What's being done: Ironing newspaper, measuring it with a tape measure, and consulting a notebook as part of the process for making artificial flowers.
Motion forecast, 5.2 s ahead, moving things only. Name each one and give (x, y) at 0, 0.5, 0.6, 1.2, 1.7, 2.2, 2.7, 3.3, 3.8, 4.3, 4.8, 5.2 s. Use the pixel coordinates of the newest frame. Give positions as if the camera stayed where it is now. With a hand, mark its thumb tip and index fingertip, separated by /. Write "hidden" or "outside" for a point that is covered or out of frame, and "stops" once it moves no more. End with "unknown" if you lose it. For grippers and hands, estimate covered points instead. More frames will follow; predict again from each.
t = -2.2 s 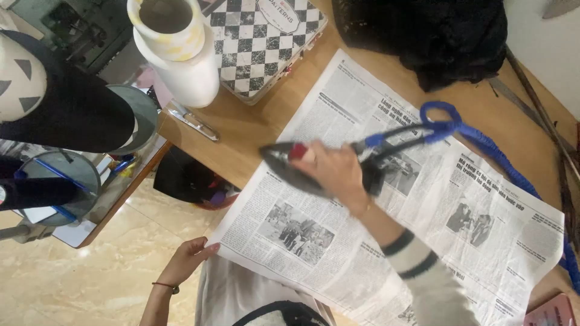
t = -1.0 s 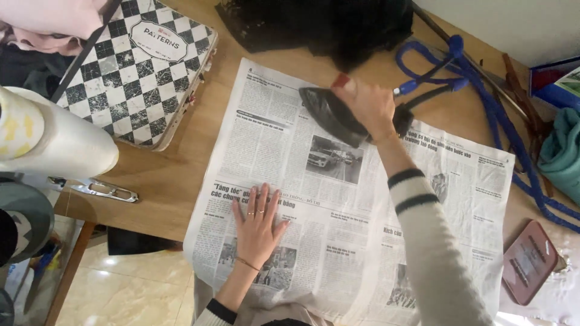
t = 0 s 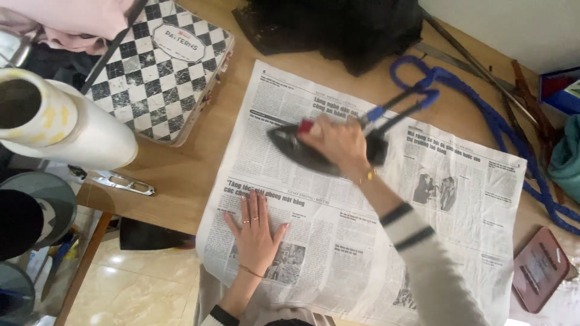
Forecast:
black steam iron with red handle and blue hose: (322, 145) (307, 97) (310, 115) (389, 231) (419, 155) (456, 200) (479, 220) (500, 156) (479, 192) (474, 136) (468, 152) (457, 239)
left hand: (288, 224)/(261, 195) (288, 222)/(260, 193) (288, 223)/(261, 196) (292, 215)/(265, 192) (366, 240)/(359, 211) (363, 173)/(350, 148) (359, 164)/(345, 140) (425, 257)/(435, 225) (427, 256)/(435, 226) (427, 257)/(433, 228) (413, 290)/(428, 269) (384, 308)/(381, 306)
right hand: (300, 136)/(322, 124) (285, 71)/(306, 72) (285, 96)/(308, 89) (372, 232)/(390, 219) (408, 138)/(425, 132) (445, 199)/(462, 185) (467, 225)/(489, 217) (499, 138)/(514, 135) (474, 182)/(479, 179) (472, 111)/(484, 123) (461, 130)/(470, 131) (448, 233)/(461, 229)

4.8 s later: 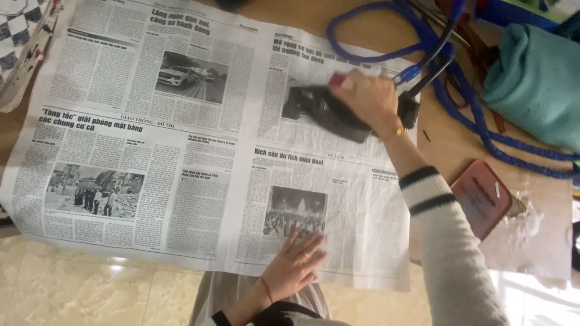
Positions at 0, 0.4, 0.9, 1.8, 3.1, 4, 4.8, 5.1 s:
black steam iron with red handle and blue hose: (348, 109) (345, 224) (376, 240) (379, 239) (393, 255) (500, 224) (467, 186) (467, 186)
open newspaper sheet: (231, 138) (231, 138) (231, 138) (231, 138) (231, 138) (231, 138) (221, 135) (211, 130)
left hand: (318, 278)/(329, 252) (295, 303)/(298, 299) (260, 269)/(267, 263) (250, 258)/(254, 259) (263, 284)/(256, 267) (105, 253)/(77, 261) (65, 92)/(43, 111) (40, 84)/(37, 102)
right hand: (328, 86)/(347, 84) (336, 209)/(351, 201) (364, 225)/(386, 209) (352, 241)/(377, 224) (370, 269)/(378, 239) (494, 200)/(502, 187) (406, 145)/(411, 133) (405, 157)/(407, 171)

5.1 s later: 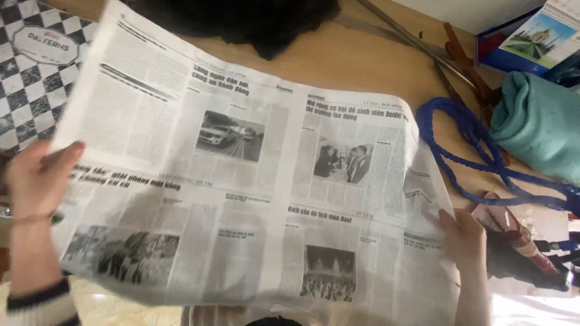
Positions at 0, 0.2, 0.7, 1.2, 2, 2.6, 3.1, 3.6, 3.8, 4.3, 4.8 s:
black steam iron with red handle and blue hose: (517, 249) (517, 249) (517, 249) (517, 249) outside outside (409, 322) (403, 260) (400, 239) outside (405, 315)
open newspaper sheet: (263, 192) (276, 192) (233, 129) (249, 166) (258, 170) stops
right hand: (444, 213)/(443, 224) (478, 228)/(481, 239) (380, 143)/(381, 153) (406, 169)/(410, 173) (494, 314)/(498, 296) (512, 315)/(535, 306) (364, 261)/(379, 242) (370, 200)/(386, 196) (371, 181)/(387, 181) (354, 284)/(369, 279) (357, 245)/(373, 236)

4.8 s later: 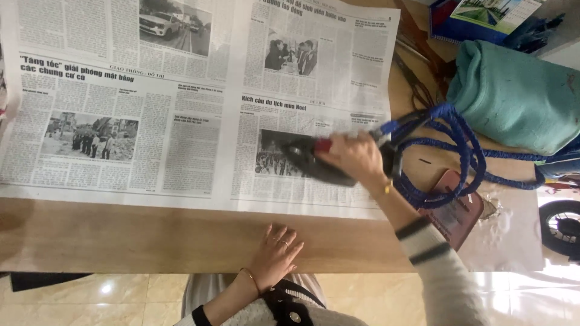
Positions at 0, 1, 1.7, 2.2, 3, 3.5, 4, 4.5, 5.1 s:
black steam iron with red handle and blue hose: (332, 158) (351, 170) (354, 169) (287, 178) (248, 189) (254, 112) (225, 207) (239, 122) (231, 201)
left hand: (294, 267)/(301, 243) (308, 269)/(315, 255) (305, 270)/(312, 250) (290, 263)/(294, 242) (246, 256)/(249, 239) (236, 271)/(242, 254) (235, 265)/(238, 248) (231, 273)/(232, 249) (239, 261)/(239, 241)
right hand: (318, 150)/(336, 141) (337, 169)/(353, 156) (341, 158)/(359, 149) (267, 166)/(284, 145) (222, 189)/(246, 173) (228, 81)/(253, 71) (192, 213)/(220, 197) (212, 92)/(237, 101) (198, 208)/(226, 189)

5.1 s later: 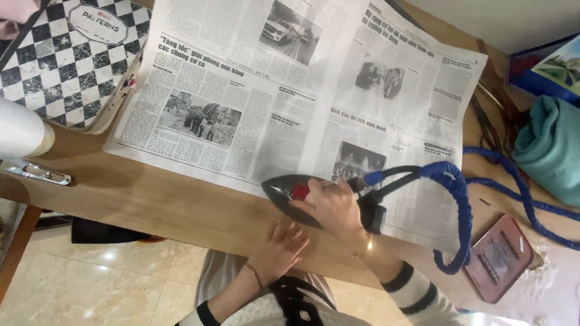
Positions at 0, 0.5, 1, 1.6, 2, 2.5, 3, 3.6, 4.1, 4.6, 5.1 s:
black steam iron with red handle and blue hose: (314, 201) (323, 132) (331, 102) (293, 115) (278, 185) (332, 136) (348, 183) (407, 161) (433, 133) (412, 220) (429, 183)
left hand: (299, 258)/(306, 239) (295, 244)/(300, 205) (289, 240)/(293, 205) (287, 253)/(289, 221) (293, 248)/(294, 242) (294, 217)/(298, 203) (287, 205)/(288, 183) (314, 219)/(320, 189) (330, 231)/(343, 198) (332, 228)/(346, 198) (335, 226)/(354, 205)
right hand: (290, 201)/(317, 189) (306, 106)/(330, 112) (315, 74)/(338, 84) (271, 92)/(297, 90) (252, 188)/(269, 159) (315, 126)/(336, 117) (323, 189)/(344, 169) (396, 143)/(416, 141) (426, 107)/(444, 110) (390, 225)/(411, 213) (420, 170)/(440, 165)

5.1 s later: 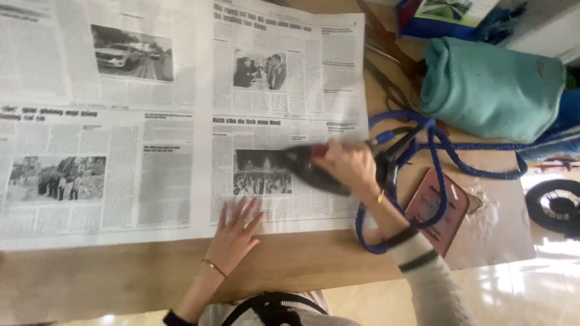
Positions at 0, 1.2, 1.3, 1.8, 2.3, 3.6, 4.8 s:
black steam iron with red handle and blue hose: (326, 168) (420, 131) (458, 99) (402, 125) (322, 133) (325, 93) (329, 165)
left hand: (257, 239)/(264, 212) (253, 228)/(268, 208) (258, 227)/(268, 205) (269, 233)/(268, 201) (281, 236)/(264, 196) (274, 226)/(259, 197) (273, 229)/(264, 204)
right hand: (312, 158)/(332, 145) (420, 111)/(415, 107) (455, 79)/(450, 72) (406, 121)/(387, 107) (308, 128)/(320, 114) (310, 81)/(323, 72) (312, 173)/(328, 157)

